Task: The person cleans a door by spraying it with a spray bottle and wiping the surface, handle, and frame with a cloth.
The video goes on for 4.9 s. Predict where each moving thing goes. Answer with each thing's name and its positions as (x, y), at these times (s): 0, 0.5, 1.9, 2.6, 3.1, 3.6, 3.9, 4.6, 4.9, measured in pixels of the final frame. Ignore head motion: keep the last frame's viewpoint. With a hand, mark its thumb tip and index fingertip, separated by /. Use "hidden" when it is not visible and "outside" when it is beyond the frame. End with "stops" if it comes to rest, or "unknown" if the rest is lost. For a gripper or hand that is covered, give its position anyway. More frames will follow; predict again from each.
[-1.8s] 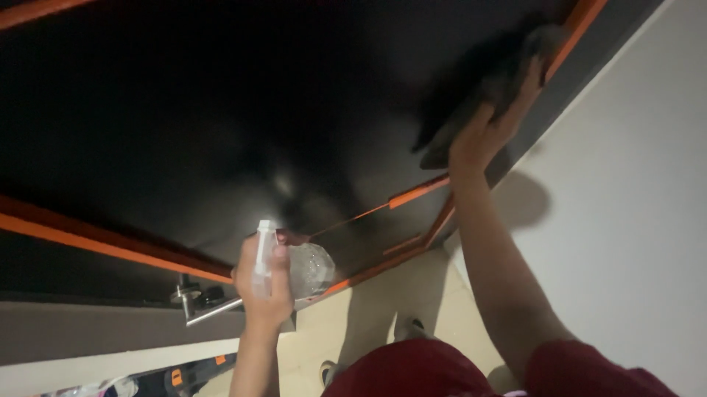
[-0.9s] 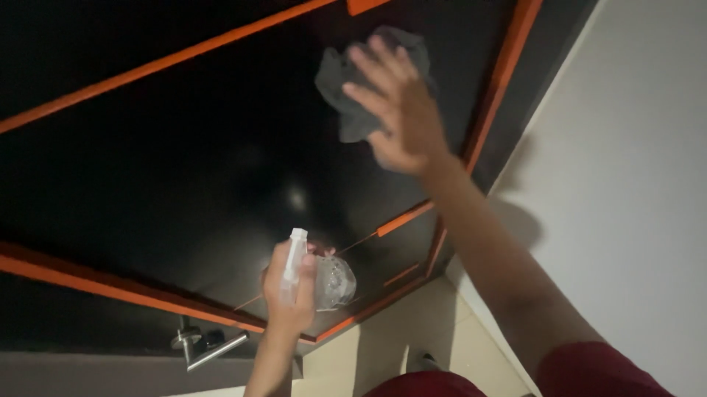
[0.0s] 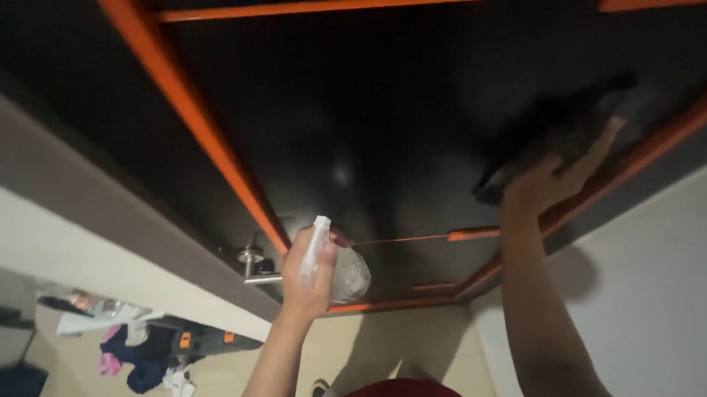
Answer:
clear spray bottle with white nozzle: (338, 268) (257, 283) (338, 272) (413, 247) (405, 247) (414, 256) (366, 258) (285, 273) (275, 270)
gray cleaning cloth: (549, 143) (304, 70) (530, 201) (545, 176) (507, 183) (505, 182) (510, 183) (443, 138) (340, 142)
left hand: (332, 243)/(334, 235) (242, 264)/(246, 254) (329, 250)/(330, 241) (408, 221)/(406, 215) (404, 222)/(403, 216) (417, 239)/(416, 231) (362, 241)/(364, 235) (276, 253)/(280, 245) (264, 257)/(267, 247)
right hand: (559, 155)/(608, 125) (281, 84)/(257, 18) (531, 202)/(569, 188) (573, 171)/(611, 163) (522, 190)/(556, 168) (510, 189)/(536, 167) (518, 192)/(551, 171) (439, 155)/(479, 130) (330, 160)/(333, 127)

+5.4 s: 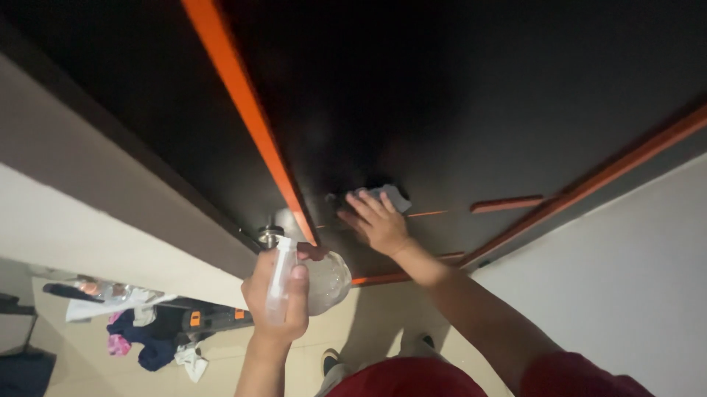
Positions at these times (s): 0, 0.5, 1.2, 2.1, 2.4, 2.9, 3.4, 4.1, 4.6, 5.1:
clear spray bottle with white nozzle: (315, 280) (340, 273) (321, 286) (305, 300) (335, 290) (377, 284) (381, 283) (335, 290) (274, 305) (244, 311)
gray cleaning cloth: (378, 202) (510, 164) (521, 106) (366, 211) (427, 212) (527, 201) (524, 191) (438, 104) (334, 190) (318, 112)
left hand: (299, 264)/(300, 253) (327, 253)/(329, 240) (301, 269)/(302, 257) (288, 286)/(286, 272) (318, 274)/(316, 261) (364, 266)/(359, 251) (365, 265)/(363, 254) (316, 276)/(318, 263) (253, 289)/(255, 276) (225, 291)/(231, 278)
right hand: (355, 222)/(341, 210) (514, 177)/(543, 153) (504, 129)/(560, 90) (346, 237)/(328, 225) (417, 217)/(417, 204) (531, 204)/(573, 191) (542, 187)/(577, 179) (410, 120)/(448, 82) (311, 207)/(294, 194) (304, 134)/(278, 96)

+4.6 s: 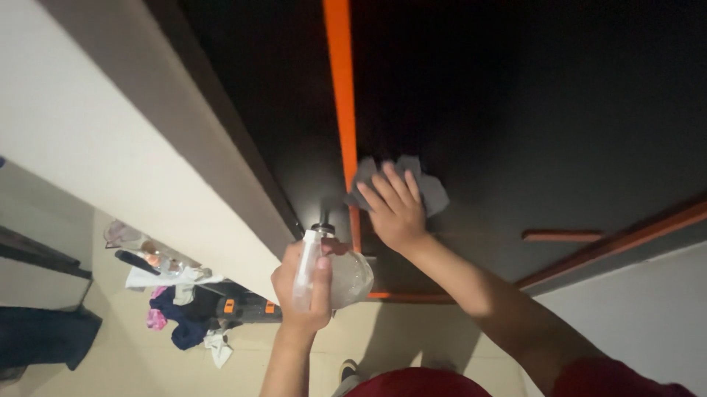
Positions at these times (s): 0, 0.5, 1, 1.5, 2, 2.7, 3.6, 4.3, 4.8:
clear spray bottle with white nozzle: (337, 275) (311, 274) (308, 270) (356, 262) (400, 256) (419, 262) (319, 307) (201, 294) (183, 285)
gray cleaning cloth: (398, 187) (407, 107) (552, 31) (613, 58) outside (590, 190) (419, 216) (354, 108) (374, 209)
left hand: (322, 256)/(324, 246) (299, 252)/(304, 242) (294, 250)/(301, 237) (341, 238)/(347, 228) (390, 233)/(390, 222) (407, 240)/(409, 231) (306, 284)/(307, 274) (184, 272)/(196, 256) (165, 263)/(181, 247)
right hand: (372, 201)/(361, 185) (388, 127)/(378, 87) (549, 22)/outside (604, 70)/(661, 1) outside (602, 192)/(639, 182) (402, 226)/(415, 205) (336, 125)/(327, 92) (385, 203)/(405, 181)

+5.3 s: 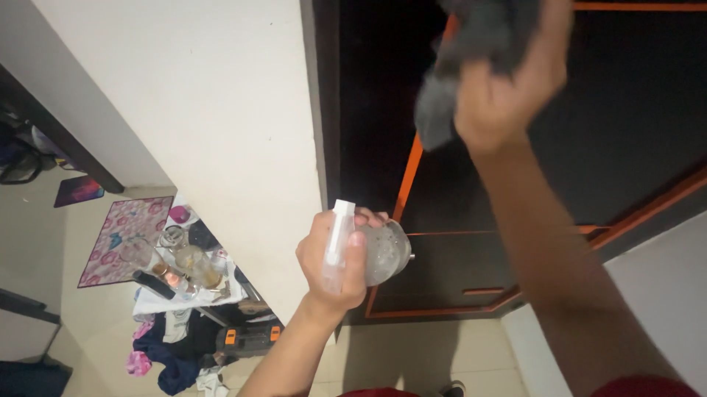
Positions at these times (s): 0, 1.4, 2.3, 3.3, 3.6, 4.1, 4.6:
clear spray bottle with white nozzle: (371, 248) (368, 252) (355, 261) (382, 253) (382, 222) (379, 188) (352, 216)
gray cleaning cloth: (470, 50) (389, 137) hidden (397, 165) (411, 35) (395, 76) outside
left hand: (358, 229)/(362, 217) (356, 230)/(360, 219) (343, 242)/(346, 233) (369, 228)/(373, 217) (363, 191)/(371, 176) (358, 144)/(364, 127) (337, 163)/(349, 154)
right hand: (484, 34)/outside (363, 163)/(346, 130) unknown

